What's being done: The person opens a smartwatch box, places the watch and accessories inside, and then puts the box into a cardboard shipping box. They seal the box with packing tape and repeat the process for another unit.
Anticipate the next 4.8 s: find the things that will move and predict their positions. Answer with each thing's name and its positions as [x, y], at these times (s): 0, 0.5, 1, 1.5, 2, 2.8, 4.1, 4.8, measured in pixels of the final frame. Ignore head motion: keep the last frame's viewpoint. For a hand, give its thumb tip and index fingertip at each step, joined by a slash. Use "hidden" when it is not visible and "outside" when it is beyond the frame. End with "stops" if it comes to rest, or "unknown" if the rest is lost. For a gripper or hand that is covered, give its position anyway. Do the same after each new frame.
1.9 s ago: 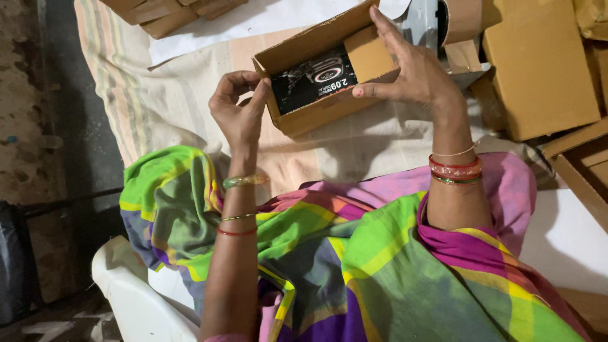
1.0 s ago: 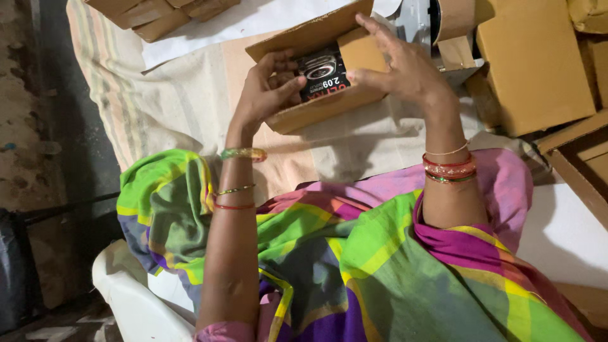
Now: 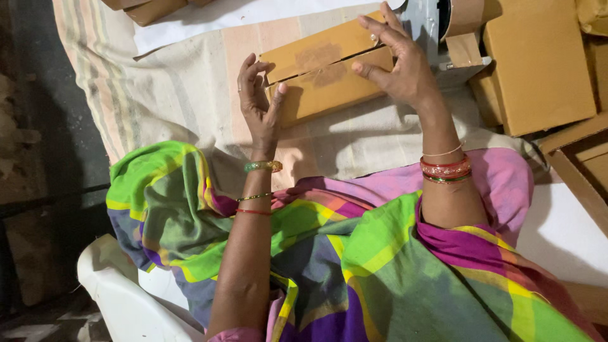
brown cardboard shipping box: [327, 69] [327, 68] [331, 60] [320, 58] [319, 53] [321, 54] [319, 53] [316, 54]
left hand: [284, 84]/[265, 63] [292, 88]/[269, 60] [306, 87]/[252, 40] [270, 45]/[242, 33] [267, 54]/[251, 48] [267, 65]/[252, 49] [375, 84]/[355, 33] [369, 91]/[339, 28]
right hand: [353, 71]/[360, 18] [360, 71]/[372, 24] [361, 71]/[398, 6] [347, 73]/[383, 4] [386, 28]/outside [383, 26]/[388, 46] [391, 39]/[392, 31] [465, 34]/[475, 54]

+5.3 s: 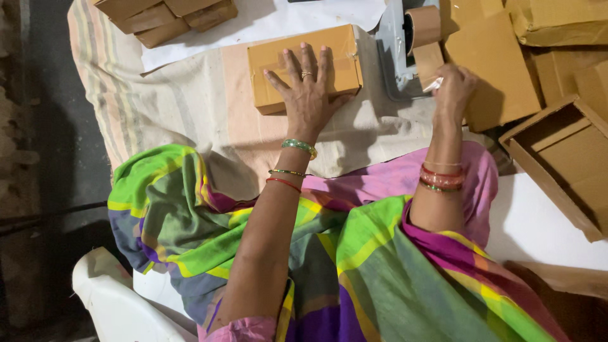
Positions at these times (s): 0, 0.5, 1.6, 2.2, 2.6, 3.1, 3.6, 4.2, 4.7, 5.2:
brown cardboard shipping box: [304, 68] [304, 69] [306, 68] [307, 66] [304, 67] [308, 68] [319, 73] [318, 77] stops
strip of brown packing tape: [429, 72] [426, 79] [314, 68] [313, 63] hidden hidden hidden hidden hidden hidden
left hand: [350, 98]/[322, 46] [352, 98]/[306, 47] [302, 72]/[264, 28] [295, 77]/[270, 29] [299, 73]/[296, 45] [312, 80]/[248, 59] [309, 86]/[271, 52] [309, 87]/[276, 50] [314, 94]/[304, 63] [359, 124]/[348, 67]
right hand: [442, 68]/[440, 74] [422, 85]/[426, 91] [315, 67]/[321, 60] [332, 58]/[331, 44] [305, 81]/[310, 43] [388, 40]/[375, 33] [394, 30]/[363, 22] [382, 36]/[373, 46] [396, 36]/[376, 44] [413, 42]/[412, 42]

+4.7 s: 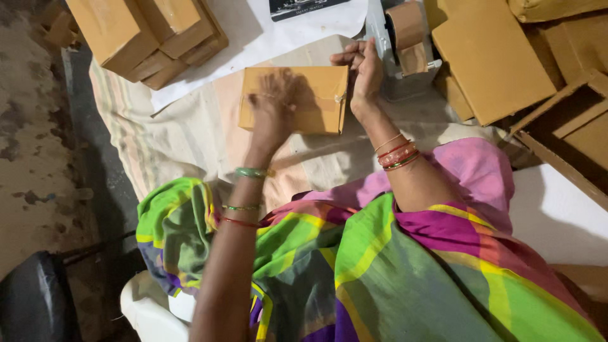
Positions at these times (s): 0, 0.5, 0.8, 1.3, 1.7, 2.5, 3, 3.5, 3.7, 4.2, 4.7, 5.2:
brown cardboard shipping box: [294, 99] [290, 99] [296, 96] [301, 40] [332, 58] [334, 62] [333, 58] [335, 61] [336, 63] [333, 65] [330, 64] [336, 66]
strip of brown packing tape: hidden hidden hidden hidden hidden hidden hidden [412, 53] [419, 58] [419, 77] [429, 97] [361, 83]
left hand: [297, 108]/[281, 80] [343, 135]/[321, 81] [296, 142]/[291, 66] [337, 84]/[253, 28] [339, 81]/[286, 17] [338, 53]/[325, 27] [339, 58]/[325, 33] [341, 58]/[324, 35] [340, 59]/[324, 36] [340, 56]/[324, 30] [334, 56]/[317, 30] [338, 56]/[323, 29]
right hand: [371, 37]/[351, 48] [387, 42]/[387, 41] [350, 100]/[353, 81] [327, 86]/[338, 14] [354, 69]/[364, 20] [346, 43]/[367, 19] [445, 32]/[447, 29] [426, 51]/[427, 53] [439, 55]/[436, 54] [413, 86]/[417, 86] [438, 102]/[440, 103] [365, 77]/[371, 74]

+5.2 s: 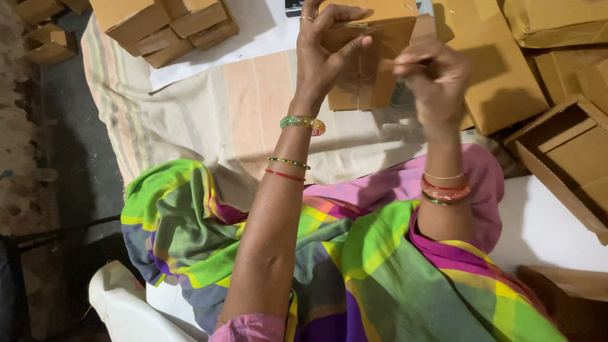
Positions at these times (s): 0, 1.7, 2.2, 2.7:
brown cardboard shipping box: [366, 51] [369, 76] stops
left hand: [369, 43]/[359, 13] [338, 39]/[342, 46] [364, 55]/[355, 45] [359, 50]/[343, 40]
right hand: [397, 61]/[403, 59] [382, 55]/[382, 53] unknown

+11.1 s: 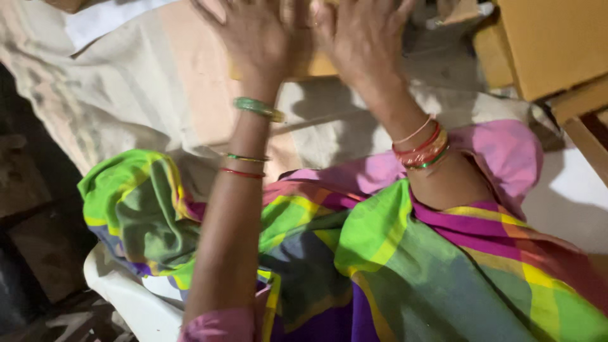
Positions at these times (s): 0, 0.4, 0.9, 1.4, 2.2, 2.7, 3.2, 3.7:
brown cardboard shipping box: [302, 38] [313, 32] [323, 40] [315, 27] [311, 30] outside outside outside
left hand: outside outside [284, 6]/outside [286, 2]/outside [259, 2]/[248, 17] outside outside outside
right hand: [319, 14]/outside outside outside outside outside outside outside outside

